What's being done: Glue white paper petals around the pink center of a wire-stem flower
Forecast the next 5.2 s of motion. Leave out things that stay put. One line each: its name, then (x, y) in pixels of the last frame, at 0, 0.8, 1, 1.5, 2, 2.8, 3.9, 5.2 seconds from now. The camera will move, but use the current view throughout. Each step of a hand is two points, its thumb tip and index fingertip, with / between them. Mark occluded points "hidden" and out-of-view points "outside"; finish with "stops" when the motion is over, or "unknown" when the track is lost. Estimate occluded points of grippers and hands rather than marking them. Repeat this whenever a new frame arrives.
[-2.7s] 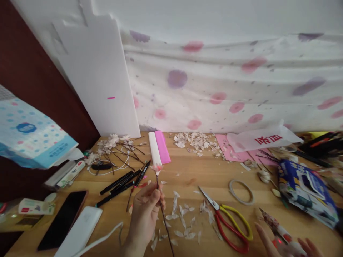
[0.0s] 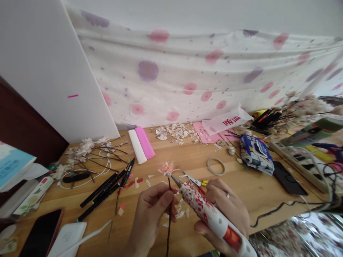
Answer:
pink and white paper flower on a wire stem: (169, 178) (170, 178) (156, 171) (127, 175) (127, 175) (127, 176) (127, 180) (132, 181)
white hot glue gun with red floral pattern: (211, 216) (206, 207) (206, 192) (249, 193) (244, 191) stops
left hand: (174, 191)/(176, 192) (175, 191)/(177, 193) (160, 180)/(161, 182) (132, 180)/(132, 179) (132, 180)/(132, 179) (131, 183)/(132, 184) (130, 186)/(131, 188) (135, 186)/(136, 188)
right hand: (194, 227)/(204, 212) (189, 219)/(201, 208) (192, 193)/(198, 192) (240, 188)/(240, 192) (267, 195)/(277, 196) (167, 204)/(164, 193) (167, 186)/(165, 186) (178, 200)/(177, 203)

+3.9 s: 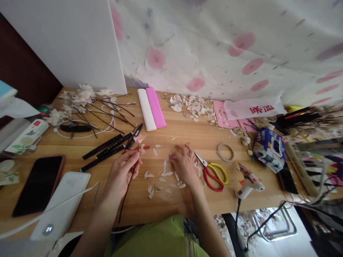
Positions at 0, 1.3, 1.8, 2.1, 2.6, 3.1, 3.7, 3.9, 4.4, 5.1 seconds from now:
pink and white paper flower on a wire stem: (138, 147) (144, 149) (151, 150) (155, 150) (157, 152) (162, 154) (164, 156) (162, 156) (163, 155) (168, 156)
left hand: (143, 154)/(141, 155) (148, 156)/(145, 156) (156, 159)/(153, 158) (159, 159)/(155, 158) (161, 161)/(156, 160) (166, 163)/(161, 162) (170, 165)/(163, 163) (166, 165)/(160, 164) (168, 165)/(162, 164) (173, 166)/(166, 166)
right hand: (172, 159)/(170, 158) (184, 175)/(181, 176) (202, 184)/(201, 185) (203, 184)/(201, 186) (195, 185)/(192, 186) (200, 185)/(199, 186) (198, 171)/(197, 169) (192, 172)/(191, 172) (194, 167)/(195, 170) (200, 172)/(199, 172)

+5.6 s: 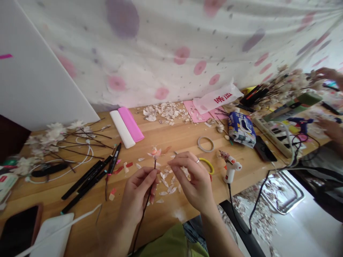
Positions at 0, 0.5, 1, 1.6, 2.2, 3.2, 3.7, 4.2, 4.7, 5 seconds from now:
pink and white paper flower on a wire stem: (155, 160) (157, 159) (160, 162) (159, 162) (163, 169) (166, 172) (167, 176) stops
small white paper petal: (168, 163) (168, 154) (167, 159) (164, 155) (170, 167) (173, 170) hidden hidden hidden hidden
left hand: (158, 170)/(158, 174) (159, 173)/(160, 174) (161, 174)/(161, 175) (161, 175)/(161, 177) (160, 182)/(163, 184) (166, 183)/(166, 190) (167, 189)/(165, 194) (169, 187)/(167, 193) (167, 189)/(166, 195) (165, 188)/(167, 193)
right hand: (174, 165)/(167, 165) (174, 162)/(173, 155) (178, 158)/(173, 151) (178, 158)/(177, 149) (162, 167)/(171, 175) (162, 179)/(171, 178) (162, 180)/(173, 177) (164, 172)/(170, 159) (164, 177)/(170, 161) (167, 176)/(174, 157)

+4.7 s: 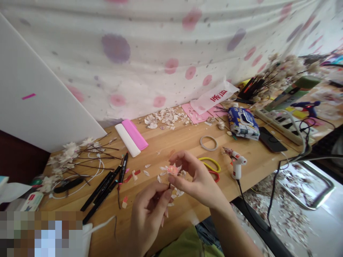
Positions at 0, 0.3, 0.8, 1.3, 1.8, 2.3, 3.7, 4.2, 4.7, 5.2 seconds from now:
pink and white paper flower on a wire stem: (172, 176) (171, 177) (165, 177) (164, 175) (162, 175) (159, 175) (188, 166) (175, 175) (174, 212) outside
left hand: (171, 189)/(172, 196) (169, 189)/(172, 193) (164, 187)/(168, 191) (166, 186)/(168, 188) (160, 186)/(166, 190) (161, 185)/(164, 187) (212, 178)/(206, 183) (190, 185)/(189, 193) (202, 238)/(197, 233) outside
right hand: (166, 178)/(170, 163) (169, 177)/(173, 159) (169, 176)/(177, 156) (163, 177)/(173, 154) (177, 165)/(174, 161) (182, 171)/(183, 174) (204, 177)/(207, 168) (190, 183)/(197, 175) (188, 219)/(196, 209) outside/(196, 252)

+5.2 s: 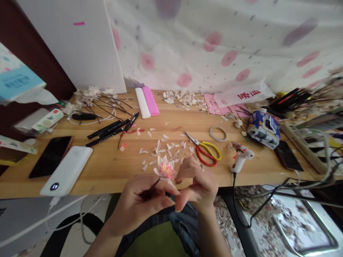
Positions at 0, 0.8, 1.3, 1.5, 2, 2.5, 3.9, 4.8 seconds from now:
pink and white paper flower on a wire stem: (162, 176) (165, 161) (166, 159) (163, 158) (170, 165) (179, 172) stops
left hand: (178, 197)/(177, 197) (164, 168)/(167, 185) (163, 167)/(169, 185) (160, 167)/(170, 181) (167, 176)/(174, 189) (173, 185)/(185, 194) (171, 181)/(177, 177) (172, 183)/(180, 185)
right hand: (175, 213)/(178, 184) (187, 175)/(180, 173) (196, 172)/(192, 186) (203, 173)/(197, 195) (181, 171)/(184, 168) (184, 168)/(185, 173) (187, 169)/(186, 170) (187, 169)/(188, 172)

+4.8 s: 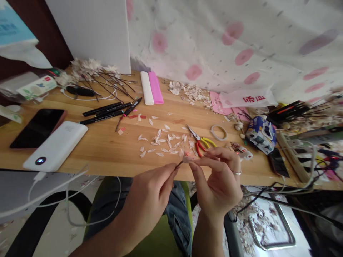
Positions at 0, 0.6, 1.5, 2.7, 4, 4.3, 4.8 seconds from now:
pink and white paper flower on a wire stem: (184, 160) (184, 161) (193, 166) (197, 167) (194, 167) (195, 167) (193, 165)
left hand: (175, 171)/(181, 174) (175, 173)/(182, 174) (176, 174)/(187, 168) (181, 177)/(191, 174) (183, 182)/(192, 187) (181, 177)/(190, 171) (174, 174)/(183, 164)
right hand: (193, 158)/(195, 161) (197, 159)/(198, 162) (186, 168)/(200, 157) (192, 167)/(198, 153) (187, 169)/(196, 147) (188, 170)/(195, 149) (189, 164)/(206, 151)

